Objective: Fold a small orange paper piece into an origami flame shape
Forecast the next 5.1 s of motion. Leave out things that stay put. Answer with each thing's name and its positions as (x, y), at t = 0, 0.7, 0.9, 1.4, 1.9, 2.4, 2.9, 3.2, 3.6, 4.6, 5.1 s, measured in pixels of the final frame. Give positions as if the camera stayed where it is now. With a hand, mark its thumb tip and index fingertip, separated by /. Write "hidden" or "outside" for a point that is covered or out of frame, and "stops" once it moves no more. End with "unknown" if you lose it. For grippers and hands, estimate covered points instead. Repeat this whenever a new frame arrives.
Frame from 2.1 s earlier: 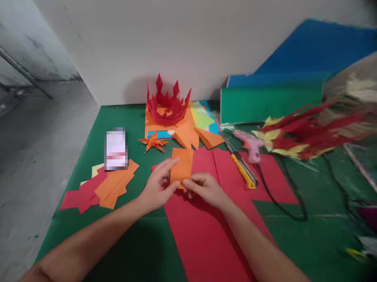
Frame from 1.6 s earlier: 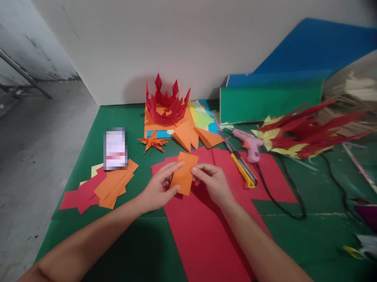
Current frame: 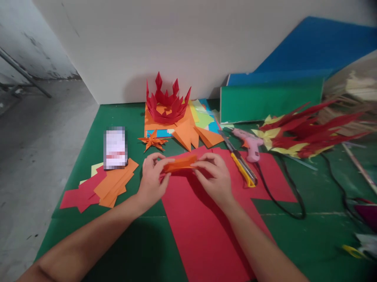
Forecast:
left hand: (166, 171)/(173, 161) (175, 174)/(177, 176) (177, 176)/(178, 178) (171, 172)/(174, 174) (169, 171)/(172, 174) (168, 171)/(172, 173) (166, 171)/(171, 172) (162, 172)/(170, 171) (169, 178)/(179, 178) (176, 194)/(181, 182) (176, 193)/(181, 180)
right hand: (197, 166)/(192, 166) (188, 176)/(184, 178) (189, 175)/(185, 176) (188, 173)/(185, 176) (187, 171)/(191, 171) (187, 170)/(194, 172) (187, 170)/(194, 174) (187, 170)/(194, 174) (187, 169)/(193, 174) (185, 175)/(186, 177) (190, 181)/(189, 183)

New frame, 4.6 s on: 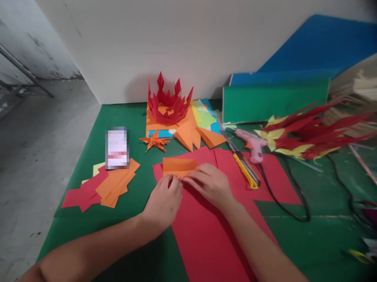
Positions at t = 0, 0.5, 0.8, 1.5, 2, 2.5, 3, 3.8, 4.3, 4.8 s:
right hand: (186, 176)/(187, 178) (191, 182)/(191, 183) (195, 181)/(195, 185) (190, 179)/(186, 179) (194, 169)/(190, 155) (193, 172)/(185, 170) (192, 177)/(185, 175) (193, 175)/(190, 178) stops

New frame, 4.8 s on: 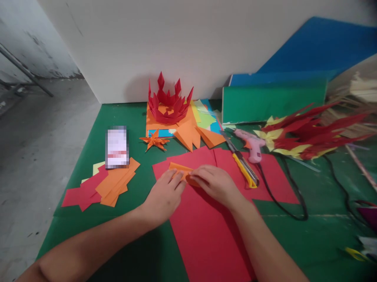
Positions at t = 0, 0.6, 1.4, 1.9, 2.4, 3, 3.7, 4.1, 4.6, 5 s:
small folded orange paper: (183, 172) (184, 173) (181, 172) (180, 185) (179, 186) (181, 194) (181, 195) (181, 196) (178, 191) (176, 191)
left hand: (180, 190)/(184, 180) (182, 189)/(185, 178) (177, 171)/(176, 170) (176, 175)/(173, 167) (179, 173)/(182, 174) (184, 179)/(176, 183) (186, 179)/(179, 183) (183, 177)/(180, 182) (177, 172)/(176, 179) (175, 172)/(173, 175)
right hand: (193, 175)/(191, 177) (192, 172)/(194, 174) (187, 172)/(191, 175) (180, 182)/(181, 185) (180, 181)/(183, 188) (185, 179)/(189, 183) (184, 180)/(192, 186) (183, 180)/(192, 187) (178, 186)/(183, 190) (177, 189)/(181, 195)

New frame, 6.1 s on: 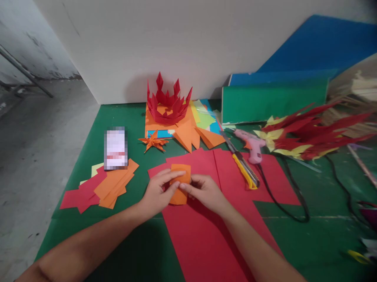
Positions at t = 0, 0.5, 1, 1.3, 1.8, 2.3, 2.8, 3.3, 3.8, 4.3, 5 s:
small folded orange paper: (180, 184) (181, 184) (182, 186) (182, 186) (175, 177) (168, 168) (180, 175) (183, 170) (181, 172) (175, 177) (178, 185)
left hand: (179, 181)/(186, 173) (182, 187)/(188, 172) (187, 191)/(191, 174) (186, 190)/(193, 181) (181, 180)/(184, 166) (168, 166)/(172, 155) (176, 176)/(186, 165) (180, 184)/(184, 177) (182, 184)/(173, 190) (179, 181)/(172, 163) (180, 178)/(178, 173)
right hand: (179, 183)/(187, 192) (179, 184)/(184, 190) (192, 170)/(198, 182) (207, 161)/(205, 172) (182, 180)/(192, 196) (190, 174)/(185, 173) (188, 178)/(180, 179) (188, 177)/(190, 186) (186, 179)/(188, 181) (182, 183)/(188, 188) (183, 180)/(187, 184)

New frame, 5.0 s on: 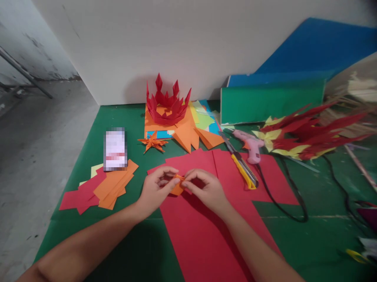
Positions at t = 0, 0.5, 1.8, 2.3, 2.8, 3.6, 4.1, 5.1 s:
small folded orange paper: (177, 186) (181, 187) (181, 184) (183, 177) (183, 180) (181, 184) (183, 187) (178, 181)
left hand: (180, 179)/(177, 174) (181, 180)/(179, 180) (180, 180)/(179, 181) (181, 186)/(183, 187) (182, 190)/(185, 192) (180, 180)/(177, 181) (182, 181)/(178, 183) (176, 172)/(170, 175)
right hand: (183, 180)/(187, 184) (184, 179)/(186, 176) (185, 179)/(189, 182) (187, 184)/(183, 175) (188, 182)/(179, 176) (188, 177)/(189, 178) (191, 178)/(193, 181) (183, 178)/(188, 184)

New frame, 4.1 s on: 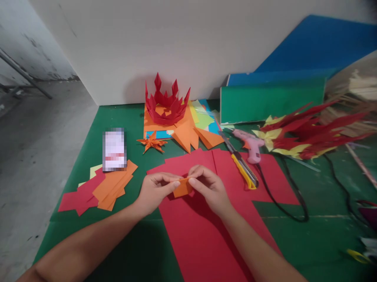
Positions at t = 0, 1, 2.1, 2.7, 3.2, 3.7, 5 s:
small folded orange paper: (182, 187) (177, 181) (174, 176) (178, 177) (181, 182) (178, 176) (181, 168)
left hand: (181, 182)/(177, 184) (175, 173)/(170, 175) (170, 166)/(166, 173) (173, 169)/(168, 175) (177, 174)/(171, 177) (182, 183)/(171, 166) (176, 176)/(173, 174)
right hand: (190, 178)/(192, 182) (182, 178)/(188, 185) (178, 185)/(185, 182) (189, 180)/(186, 175) (192, 176)/(192, 169) (182, 178)/(186, 167) (187, 174)/(194, 169)

